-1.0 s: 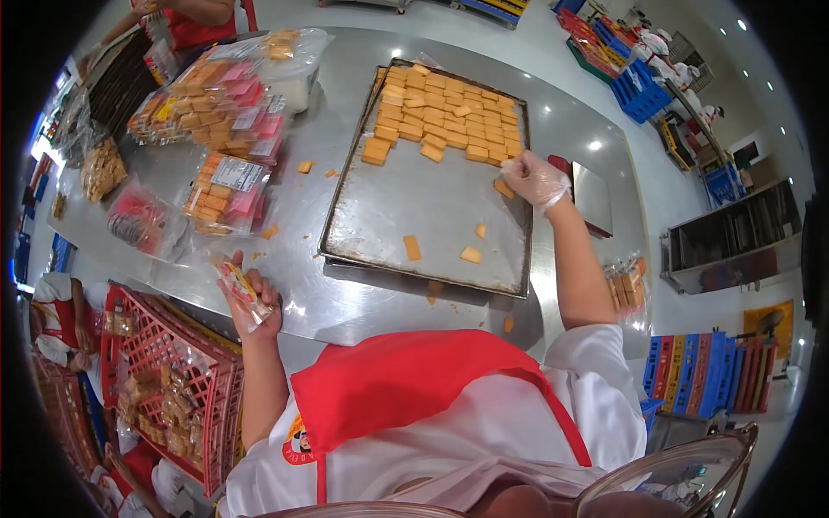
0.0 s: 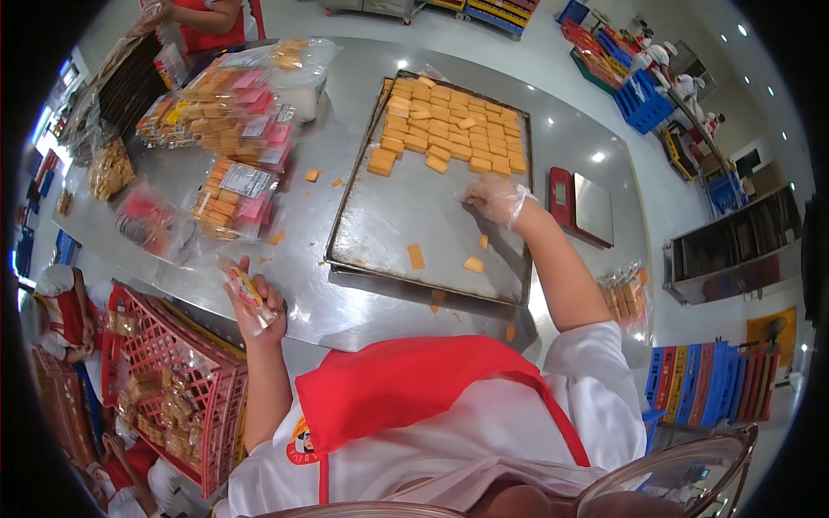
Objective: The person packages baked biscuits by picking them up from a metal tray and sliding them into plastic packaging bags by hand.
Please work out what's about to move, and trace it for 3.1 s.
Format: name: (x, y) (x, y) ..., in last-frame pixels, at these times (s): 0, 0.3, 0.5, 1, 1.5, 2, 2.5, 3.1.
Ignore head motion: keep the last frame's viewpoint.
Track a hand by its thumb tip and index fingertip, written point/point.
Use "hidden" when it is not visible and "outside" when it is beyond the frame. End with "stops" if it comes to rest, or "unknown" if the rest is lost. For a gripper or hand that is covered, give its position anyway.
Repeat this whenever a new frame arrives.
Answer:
clear labeled biscuit bag: (247, 293) (248, 293) (248, 292) (249, 292) (249, 292) (248, 289) (272, 256) (303, 248)
stack of golden biscuits: (477, 201) (483, 196) (483, 196) (484, 198) (483, 157) (482, 170) (490, 150) (389, 215)
right hand: (475, 202)/(464, 193) (500, 167)/(505, 168) (502, 182)/(508, 180) (485, 205)/(491, 186) (483, 168)/(493, 149) (477, 182)/(488, 155) (474, 167)/(494, 139) (395, 244)/(396, 181)

